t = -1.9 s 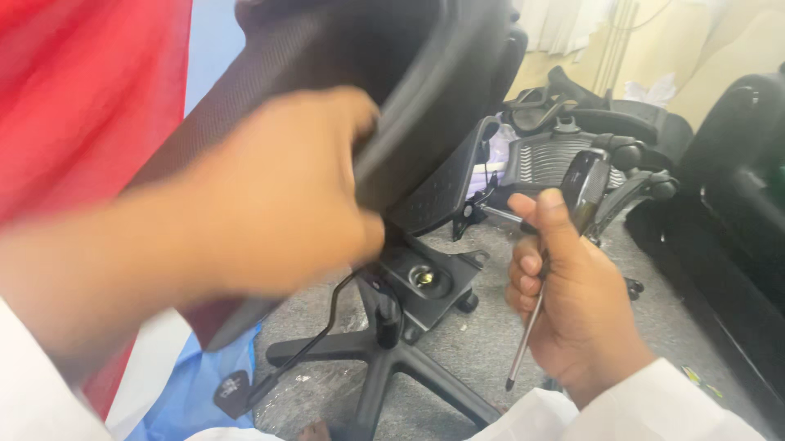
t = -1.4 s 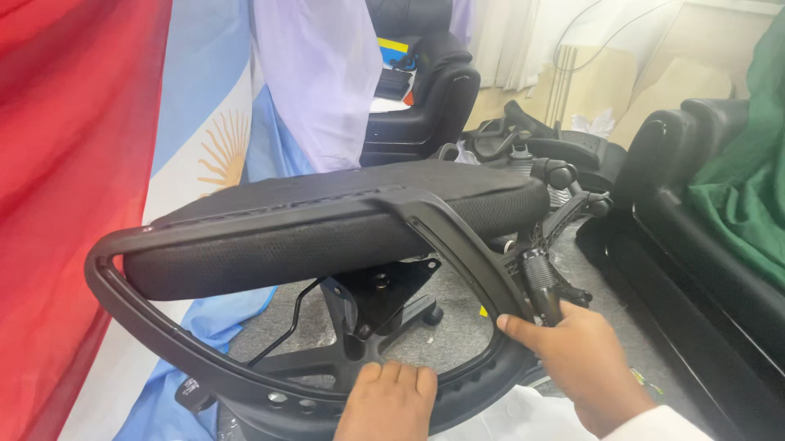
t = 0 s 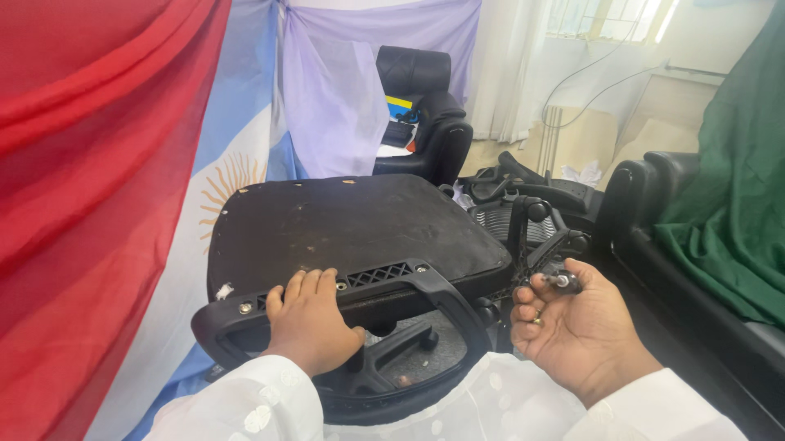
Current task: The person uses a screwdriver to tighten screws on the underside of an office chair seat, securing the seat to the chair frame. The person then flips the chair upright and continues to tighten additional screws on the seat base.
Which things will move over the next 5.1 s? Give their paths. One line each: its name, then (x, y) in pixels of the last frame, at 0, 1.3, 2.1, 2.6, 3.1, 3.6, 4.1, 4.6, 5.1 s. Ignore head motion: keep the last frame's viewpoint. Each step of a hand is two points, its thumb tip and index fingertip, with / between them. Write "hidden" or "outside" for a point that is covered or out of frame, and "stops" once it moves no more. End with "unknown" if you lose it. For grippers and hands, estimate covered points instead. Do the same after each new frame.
black-handled screwdriver: (561, 281) (552, 216) (505, 198) (493, 205) (500, 213) (499, 218) (499, 217) (482, 215) (487, 220)
black office chair seat with armrests: (356, 251) (363, 288) stops
metal screw: (421, 268) (421, 268) (421, 268) (421, 268) (447, 331) (442, 335) stops
metal screw: hidden (379, 279) (416, 272) (439, 268) (439, 270) (439, 271) (444, 273) (448, 274) hidden
left hand: (358, 334)/(326, 273) (382, 235)/(393, 245) (494, 294)/(482, 287) (484, 281)/(479, 277) (483, 286)/(479, 278) (483, 288)/(485, 279) (483, 289)/(477, 285) (485, 296)/(462, 293) (489, 308)/(464, 304)
right hand: (567, 263)/(546, 284) (548, 184)/(521, 196) (479, 204)/(477, 211) (466, 224)/(477, 210) (470, 222)/(481, 213) (469, 226)/(484, 216) (471, 230)/(487, 221) (469, 231)/(464, 218) (475, 246)/(471, 232)

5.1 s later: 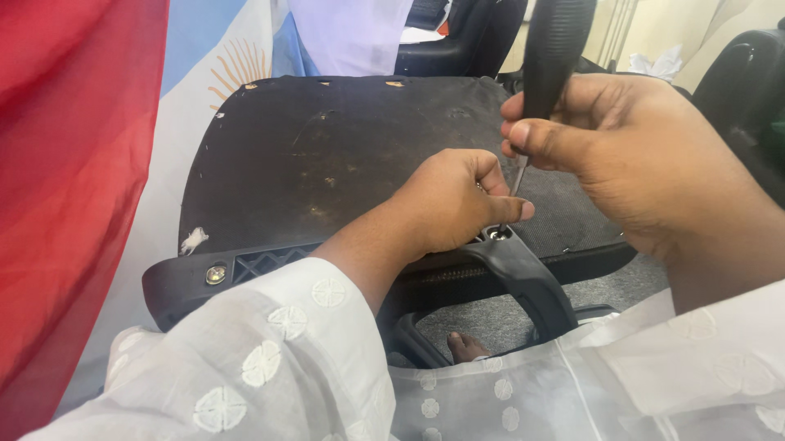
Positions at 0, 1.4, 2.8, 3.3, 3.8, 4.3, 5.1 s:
black-handled screwdriver: (541, 92) (541, 74) (550, 75) (549, 75) (540, 76) (557, 78) (560, 88)
left hand: (529, 215)/(497, 213) (527, 195)/(525, 190) (527, 190)/(516, 189) (526, 195)/(514, 185) (530, 200)/(501, 196) (530, 198)/(501, 199) (530, 216)/(504, 211)
right hand: (522, 130)/(514, 115) (522, 117)/(511, 97) (521, 101)/(521, 79) (527, 105)/(523, 81) (516, 108)/(513, 90) (515, 109)/(517, 99) (519, 97)/(516, 96)

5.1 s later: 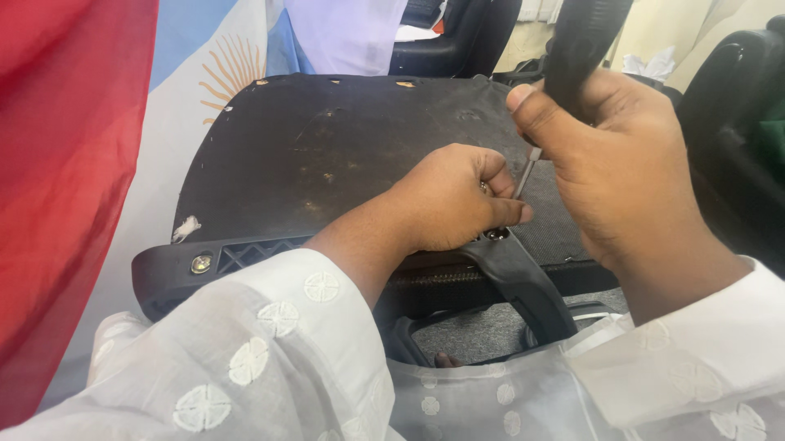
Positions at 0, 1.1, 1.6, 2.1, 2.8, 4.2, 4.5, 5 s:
black-handled screwdriver: (563, 93) (577, 92) (571, 87) (564, 88) (574, 95) (547, 84) (569, 94) (552, 85)
left hand: (530, 220)/(504, 215) (543, 202)/(514, 206) (540, 200)/(518, 205) (541, 196)/(522, 201) (545, 198)/(514, 202) (541, 193)/(505, 196) (542, 202)/(514, 197) (544, 196)/(507, 198)
right hand: (521, 102)/(518, 101) (532, 108)/(539, 88) (540, 107)/(547, 77) (530, 105)/(538, 77) (530, 108)/(537, 87) (523, 113)/(526, 96) (521, 117)/(537, 88) (525, 112)/(528, 94)

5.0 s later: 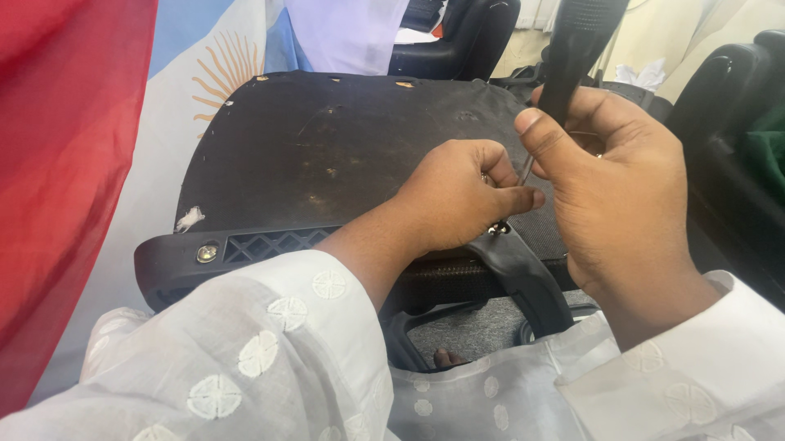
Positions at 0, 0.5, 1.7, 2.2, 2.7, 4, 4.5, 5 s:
black-handled screwdriver: (557, 96) (577, 101) (570, 97) (567, 100) (573, 104) (576, 96) (582, 102) (562, 99)
left hand: (544, 203)/(507, 205) (543, 201)/(516, 201) (542, 195)/(528, 192) (542, 204)/(512, 195) (542, 208)/(506, 205) (539, 199)/(519, 196) (539, 200)/(524, 181) (544, 201)/(505, 199)
right hand: (529, 121)/(532, 103) (537, 112)/(543, 94) (553, 116)/(552, 99) (545, 111)/(542, 96) (534, 113)/(539, 95) (554, 114)/(552, 92) (540, 119)/(551, 87) (533, 117)/(538, 94)

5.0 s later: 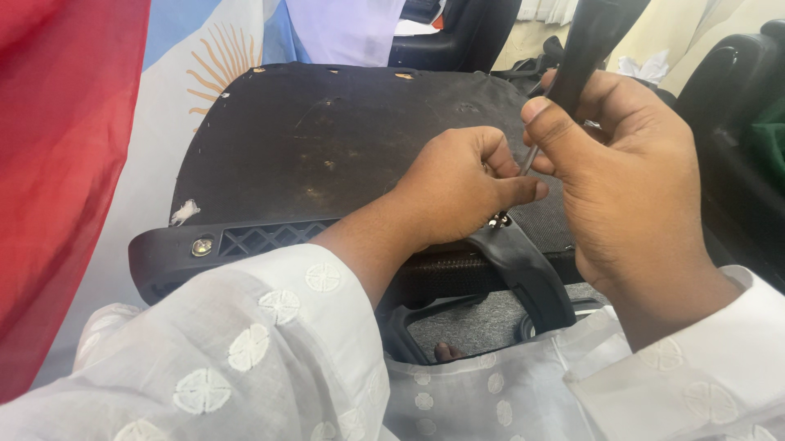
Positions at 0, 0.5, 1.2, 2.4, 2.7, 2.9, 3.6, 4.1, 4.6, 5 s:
black-handled screwdriver: (565, 89) (565, 87) (560, 89) (596, 99) (571, 94) (574, 88) (575, 86) (574, 87) (570, 83) (558, 86)
metal screw: (487, 169) (486, 169) (488, 171) (495, 172) (462, 148) (466, 151) (482, 164) (486, 171) stops
left hand: (546, 194)/(506, 193) (540, 186)/(525, 189) (549, 194)/(513, 196) (549, 204)/(510, 200) (490, 109)/(513, 129) (490, 138)/(517, 139) (538, 196)/(514, 190) (505, 203)/(534, 187) (539, 203)/(505, 200) (540, 193)/(533, 185)
right hand: (536, 108)/(541, 85) (547, 105)/(548, 79) (541, 103)/(547, 74) (540, 104)/(552, 79) (544, 100)/(574, 53) (561, 94)/(560, 69) (567, 88)/(570, 55) (567, 94)/(573, 61) (557, 93)/(550, 71) (536, 90)/(554, 55)

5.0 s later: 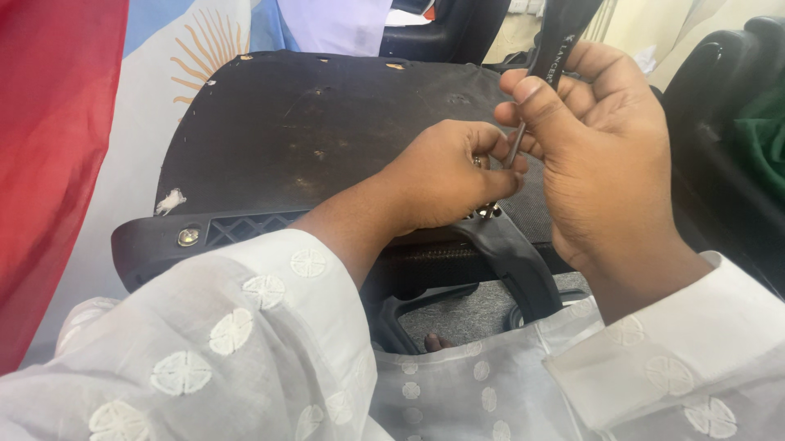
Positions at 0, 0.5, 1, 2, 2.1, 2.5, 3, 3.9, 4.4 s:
black-handled screwdriver: (545, 74) (542, 72) (547, 68) (538, 76) (543, 79) (540, 73) (523, 66) (539, 76) (548, 72)
left hand: (527, 182)/(521, 175) (526, 189)/(495, 185) (518, 183)/(504, 187) (520, 189)/(497, 192) (521, 188)/(496, 191) (519, 182)/(512, 185) (509, 194)/(492, 196) (526, 196)/(489, 198) (515, 187)/(498, 190)
right hand: (522, 77)/(541, 42) (524, 89)/(526, 55) (544, 82)/(518, 72) (511, 96)/(497, 92) (512, 95)/(507, 86) (528, 94)/(515, 90) (518, 81)/(510, 81) (521, 88)/(519, 72) (557, 75)/(527, 71)

